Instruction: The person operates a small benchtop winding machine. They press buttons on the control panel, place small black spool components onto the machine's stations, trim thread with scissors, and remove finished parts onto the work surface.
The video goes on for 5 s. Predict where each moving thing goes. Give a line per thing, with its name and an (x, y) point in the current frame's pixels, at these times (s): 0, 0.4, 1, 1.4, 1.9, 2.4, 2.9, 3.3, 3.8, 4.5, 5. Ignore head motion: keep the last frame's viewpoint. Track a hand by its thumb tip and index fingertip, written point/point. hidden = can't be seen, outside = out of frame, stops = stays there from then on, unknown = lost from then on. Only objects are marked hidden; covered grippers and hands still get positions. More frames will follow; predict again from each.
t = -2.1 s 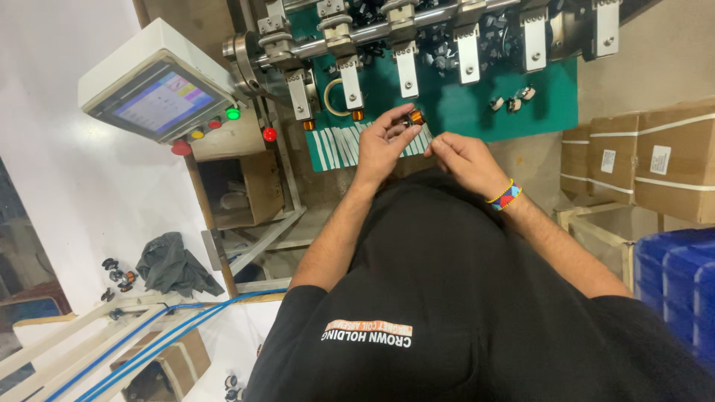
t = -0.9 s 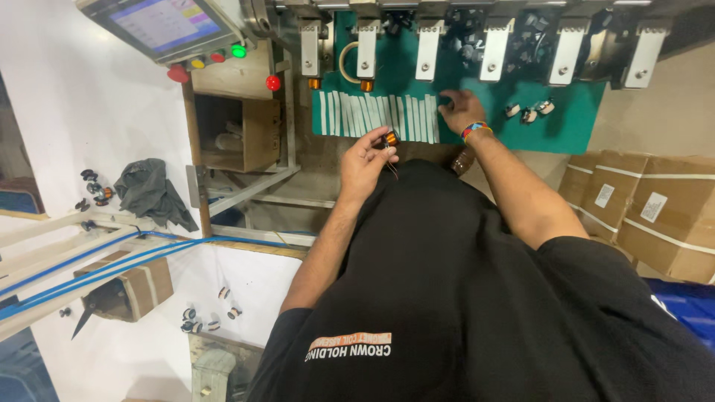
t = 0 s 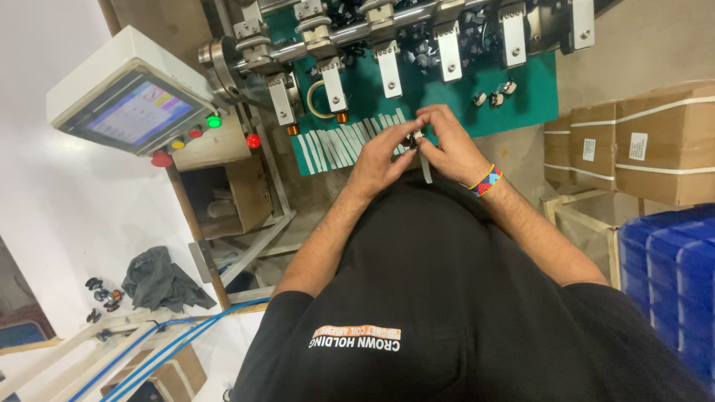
copper-wound black spool: (412, 140) (408, 131) (440, 132) (422, 139) (405, 144) (425, 146) (474, 89) (479, 93) stops
copper-wound black spool: (342, 116) (342, 116) (342, 116) (342, 116) (342, 116) (342, 116) (342, 116) (342, 116) (342, 116) (369, 146) (416, 119)
white tape strip: (425, 163) (428, 136) (441, 136) (425, 136) (410, 143) (422, 146) hidden hidden hidden hidden hidden
left hand: (411, 154)/(416, 122) (421, 139)/(418, 117) (434, 133)/(438, 125) (425, 143)/(426, 123) (408, 159)/(400, 120) (417, 149)/(401, 133) (348, 74)/(344, 67) (317, 125)/(316, 129) (342, 139)/(344, 142) (365, 161)/(359, 139) (422, 132)/(413, 106)
right hand: (420, 140)/(418, 123) (439, 160)/(438, 163) (461, 126)/(461, 121) (441, 128)/(439, 119) (414, 134)/(416, 130) (423, 151)/(426, 141) (459, 103)/(462, 84) (422, 121)/(418, 109) (344, 106)/(337, 116) (385, 126)/(387, 148) (441, 127)/(434, 143)

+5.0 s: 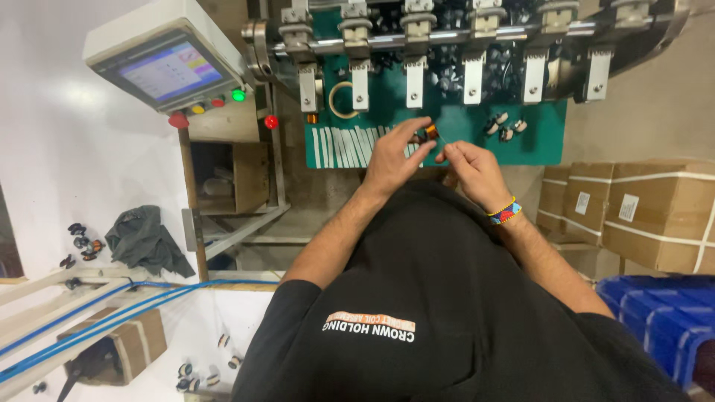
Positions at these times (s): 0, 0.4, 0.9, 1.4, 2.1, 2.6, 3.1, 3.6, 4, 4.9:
copper-wound black spool: (428, 133) (456, 171) (419, 144) (359, 158) (366, 154) (427, 153) (433, 130) (424, 138) (401, 144) (394, 161)
white tape strip: hidden (410, 141) (410, 141) (410, 141) (383, 174) (432, 179) (442, 146) (437, 145) (405, 154) (400, 162)
left hand: (431, 147)/(427, 121) (446, 177)/(453, 156) (419, 155)/(411, 137) (361, 169)/(355, 150) (370, 166)/(365, 145) (423, 168)/(432, 137) (433, 139)/(436, 117) (428, 147)/(429, 125) (387, 148)/(398, 139) (392, 175)/(395, 133)
right hand: (448, 146)/(439, 161) (464, 156)/(459, 162) (420, 174)/(421, 184) (417, 137)/(415, 116) (395, 176)/(394, 164) (432, 156)/(437, 140) (452, 168)/(447, 174) (443, 165)/(440, 169) (423, 157)/(426, 158) (406, 161)/(407, 155)

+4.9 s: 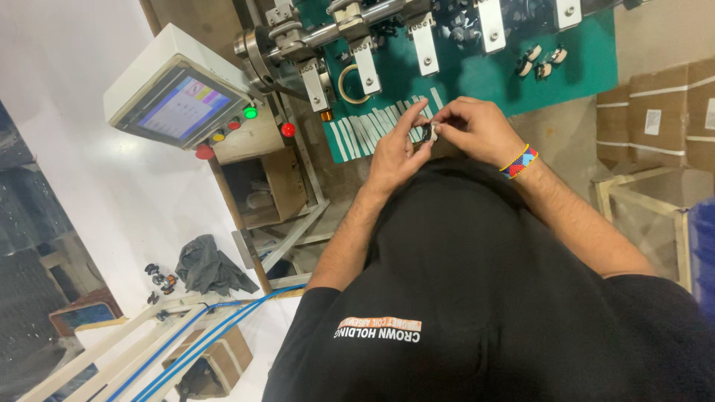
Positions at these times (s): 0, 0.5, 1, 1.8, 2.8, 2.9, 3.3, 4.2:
copper-wound black spool: (427, 132) (463, 119) (510, 79) (510, 64) stops
copper-wound black spool: (326, 115) (326, 115) (318, 112) (330, 110) (388, 131) (391, 117) (428, 115) (403, 134)
white tape strip: (433, 131) (468, 120) hidden hidden hidden hidden hidden hidden
left hand: (428, 146)/(421, 100) (462, 127)/(447, 99) (330, 98)/(303, 96) (327, 125)/(330, 124) (382, 145)/(381, 120) (390, 132)/(385, 108) (424, 122)/(428, 100) (409, 145)/(395, 131)
right hand: (440, 127)/(439, 120) (479, 131)/(471, 108) (508, 88)/(508, 71) (358, 131)/(356, 120) (393, 114)/(397, 143) (405, 113)/(405, 135) (442, 123)/(440, 129) (467, 123)/(476, 125)

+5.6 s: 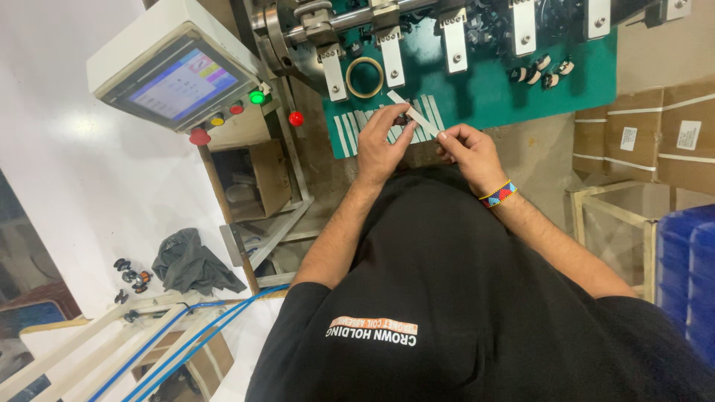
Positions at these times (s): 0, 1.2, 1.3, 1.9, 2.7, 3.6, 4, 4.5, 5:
copper-wound black spool: (401, 118) (468, 127) (480, 127) (528, 114) (546, 78) stops
white tape strip: (414, 115) (465, 128) (480, 127) hidden hidden hidden hidden hidden hidden
left hand: (414, 125)/(408, 105) (472, 121)/(486, 108) (486, 130)/(492, 103) (536, 124)/(525, 95) (491, 65)/(489, 21) (463, 23)/(462, 17) (470, 40)/(468, 43) (472, 43)/(472, 31) (471, 25)/(481, 21)
right hand: (443, 135)/(441, 141) (503, 104)/(501, 94) (517, 94)/(513, 77) (578, 110)/(568, 100) (535, 122)/(542, 102) (525, 156)/(528, 154) (520, 155)/(523, 153) (519, 156)/(523, 154) (516, 146)/(519, 139)

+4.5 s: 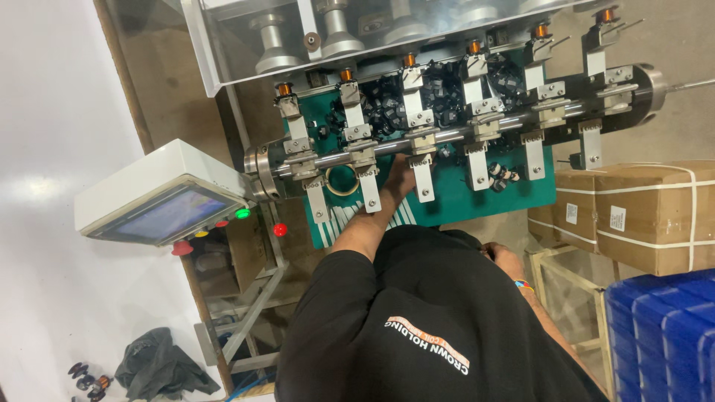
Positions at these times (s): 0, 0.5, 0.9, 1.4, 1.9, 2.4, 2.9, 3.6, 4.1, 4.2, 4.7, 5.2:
handful of empty black spools: hidden hidden (434, 208) (431, 208) (443, 208) (493, 221) (516, 231) (502, 237) (492, 238) (491, 241) (477, 246) (452, 236)
empty black spool: hidden hidden hidden hidden hidden (519, 201) (548, 218) (580, 175) stops
empty black spool: hidden hidden hidden hidden hidden hidden hidden hidden (520, 220) (517, 222) (500, 225) (524, 185)
left hand: (435, 163)/(435, 154) (433, 151)/(442, 147) (442, 185)/(454, 195) (439, 190)/(449, 190) (466, 189)/(464, 194) (508, 202)/(510, 204) (521, 203)/(526, 212) (511, 217)/(508, 216) (499, 209)/(508, 217) (495, 209)/(508, 220) (487, 220)/(493, 227) (466, 224)/(462, 210)
right hand: (482, 253)/(484, 249) (478, 244)/(480, 236) (457, 192)/(452, 188) (453, 195)/(452, 182) (470, 189)/(462, 184) (519, 203)/(514, 189) (537, 224)/(535, 211) (571, 173)/(554, 172) (519, 224)/(505, 210) (512, 226)/(501, 215) (498, 227)/(488, 220) (526, 182)/(513, 182)

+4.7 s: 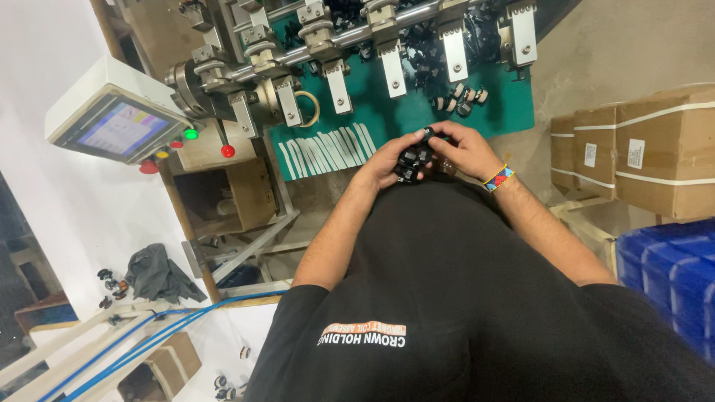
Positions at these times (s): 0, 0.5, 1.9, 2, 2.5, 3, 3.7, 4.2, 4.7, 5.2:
handful of empty black spools: (411, 162) (398, 157) (381, 175) (380, 175) (367, 151) (342, 184) (325, 155) (316, 171) (299, 165) (298, 176)
empty black spool: (428, 135) (458, 89) stops
empty black spool: hidden hidden hidden hidden (369, 144) (347, 118) stops
empty black spool: hidden hidden hidden hidden hidden hidden hidden hidden (312, 158) (313, 131)
left hand: (419, 132)/(431, 142) (408, 141)/(410, 129) (388, 155)/(393, 141) (388, 156)/(392, 141) (378, 153)/(374, 124) (343, 163)/(352, 151) (315, 125)/(330, 127) (316, 149)/(322, 151) (310, 165)/(305, 150) (304, 173)/(304, 162)
right hand: (434, 140)/(428, 135) (468, 88)/(459, 92) (404, 108)/(408, 101) (404, 105)/(408, 101) (381, 145)/(378, 142) (358, 123)/(362, 118) (359, 126)/(361, 126) (319, 163)/(321, 152) (325, 159)/(323, 159) (316, 135)/(316, 130)

